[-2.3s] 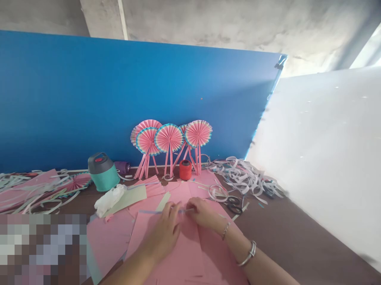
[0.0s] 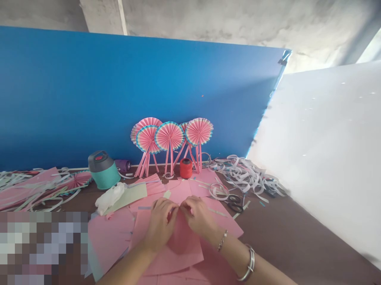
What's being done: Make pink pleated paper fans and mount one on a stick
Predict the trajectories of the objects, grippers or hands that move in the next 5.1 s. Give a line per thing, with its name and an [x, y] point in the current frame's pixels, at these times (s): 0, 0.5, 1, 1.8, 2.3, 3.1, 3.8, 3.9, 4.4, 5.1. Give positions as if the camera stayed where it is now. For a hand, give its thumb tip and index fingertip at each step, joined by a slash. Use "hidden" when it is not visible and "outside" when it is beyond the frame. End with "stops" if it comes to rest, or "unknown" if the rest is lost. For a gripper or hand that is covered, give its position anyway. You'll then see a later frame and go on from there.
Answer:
pink paper sheet with strip border: [168, 238] [169, 239] [169, 239] [168, 239] [168, 239] [166, 237] [165, 240] [165, 240] [165, 245] [165, 246]
left hand: [176, 208]/[179, 212] [176, 208]/[179, 213] [177, 208]/[179, 213] [177, 208]/[179, 212] [177, 208]/[180, 212] [175, 207]/[179, 200] [174, 225]/[186, 221] [173, 226]/[186, 220] [174, 234]/[187, 227] [176, 235]/[189, 230]
right hand: [184, 208]/[182, 214] [187, 211]/[183, 215] [185, 210]/[183, 214] [185, 209]/[182, 213] [186, 210]/[183, 214] [221, 181]/[219, 182] [214, 188]/[211, 190] [214, 188]/[210, 190] [207, 193]/[203, 195] [203, 198]/[201, 203]

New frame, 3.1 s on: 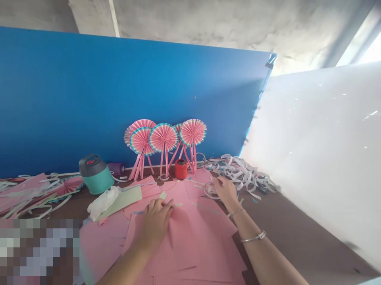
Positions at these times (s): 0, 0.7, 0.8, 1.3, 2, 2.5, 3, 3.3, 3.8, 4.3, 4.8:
pink paper sheet with strip border: [162, 239] [161, 242] [161, 242] [161, 247] stops
narrow lavender paper strip: hidden hidden hidden hidden hidden hidden hidden hidden [190, 202] [184, 212] [186, 202]
left hand: [170, 208]/[174, 201] [170, 227]/[182, 221] [169, 228]/[182, 221] [170, 236]/[183, 228] [172, 237]/[185, 230] [172, 235]/[184, 228] [172, 235]/[185, 228] [171, 235]/[184, 227] [172, 232]/[184, 231] stops
right hand: [215, 180]/[213, 181] [209, 187]/[206, 189] [209, 187]/[205, 190] [203, 192]/[198, 195] [199, 198]/[196, 203] [195, 199]/[191, 202] [219, 180]/[219, 184] [216, 179]/[212, 180] [194, 201]/[193, 198] [193, 208]/[188, 208] [196, 202]/[188, 200]

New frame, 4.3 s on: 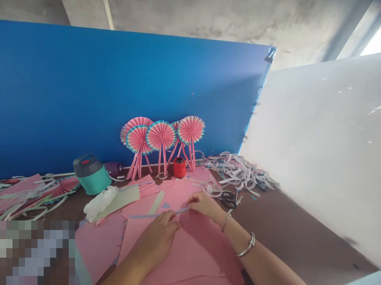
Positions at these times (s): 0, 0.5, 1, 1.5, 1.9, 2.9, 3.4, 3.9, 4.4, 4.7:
narrow lavender paper strip: [182, 211] [185, 201] [187, 188] [187, 188] [187, 188] hidden hidden hidden hidden hidden
narrow lavender paper strip: hidden hidden hidden hidden hidden hidden hidden hidden [173, 182] [184, 188]
right hand: [192, 207]/[186, 207] [194, 200]/[187, 198] [200, 195]/[190, 190] [196, 195]/[190, 194] [196, 195]/[190, 196] [176, 195]/[173, 197] [145, 190]/[142, 191] [146, 187]/[138, 189] [183, 194]/[180, 187] [191, 198]/[193, 193]

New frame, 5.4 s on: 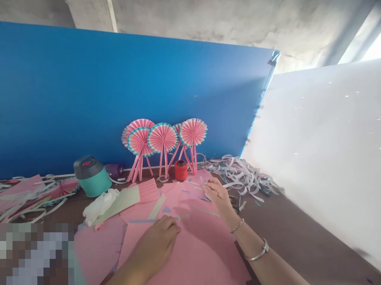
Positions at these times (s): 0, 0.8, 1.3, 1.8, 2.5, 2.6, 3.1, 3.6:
narrow lavender paper strip: [195, 184] [181, 217] [181, 217] [182, 216] [184, 216] stops
right hand: [204, 186]/[202, 192] [188, 212]/[191, 222] [189, 211]/[191, 222] [189, 212]/[191, 222] [192, 213]/[194, 221] [193, 213]/[195, 220] stops

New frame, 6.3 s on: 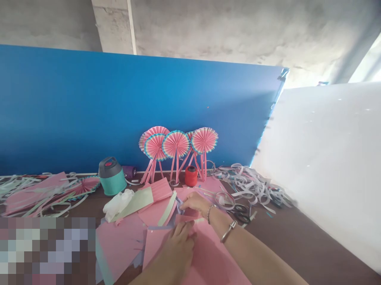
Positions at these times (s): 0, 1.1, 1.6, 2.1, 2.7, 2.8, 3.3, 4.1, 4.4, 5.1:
lavender paper sheet: hidden [192, 182] [194, 187] [173, 193] [165, 188] [166, 188] [168, 190] stops
left hand: [189, 250]/[198, 235] [185, 248]/[198, 238] [175, 209]/[185, 204] [166, 204]/[164, 204] [161, 202]/[159, 205] [161, 202]/[159, 206] stops

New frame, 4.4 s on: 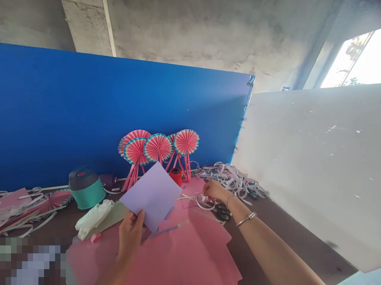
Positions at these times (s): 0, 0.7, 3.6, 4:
black-handled scissors: [221, 211] [221, 211] [188, 213] [188, 214]
left hand: [146, 209]/[144, 215] [146, 210]/[144, 214] [133, 203]/[132, 214] [134, 203]/[133, 212]
right hand: [205, 197]/[204, 198] [202, 191]/[205, 191] [182, 223]/[184, 213] [182, 222]/[184, 213]

